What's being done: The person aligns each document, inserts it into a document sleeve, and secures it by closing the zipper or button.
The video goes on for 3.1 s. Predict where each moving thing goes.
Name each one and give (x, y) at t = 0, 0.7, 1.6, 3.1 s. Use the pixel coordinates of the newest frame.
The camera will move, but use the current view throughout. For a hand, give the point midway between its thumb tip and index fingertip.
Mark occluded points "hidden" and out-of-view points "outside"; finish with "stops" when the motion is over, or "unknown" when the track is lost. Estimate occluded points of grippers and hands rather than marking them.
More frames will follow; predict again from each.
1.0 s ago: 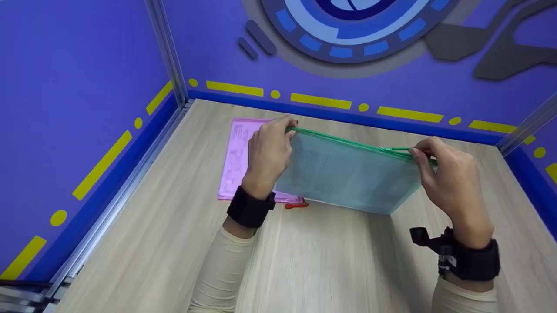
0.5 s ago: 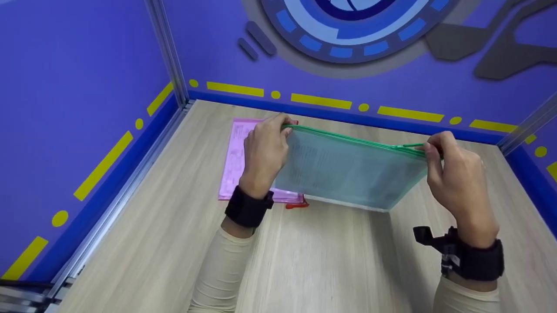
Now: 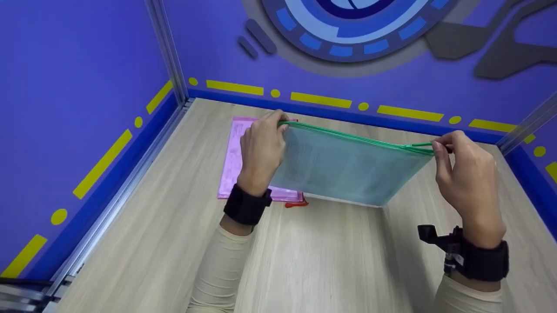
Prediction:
green mesh zipper document sleeve: (346, 164) (344, 159) (345, 156) (370, 117)
left hand: (291, 129) (288, 123) (325, 116) (326, 133)
right hand: (437, 148) (471, 146) (389, 162) (417, 135)

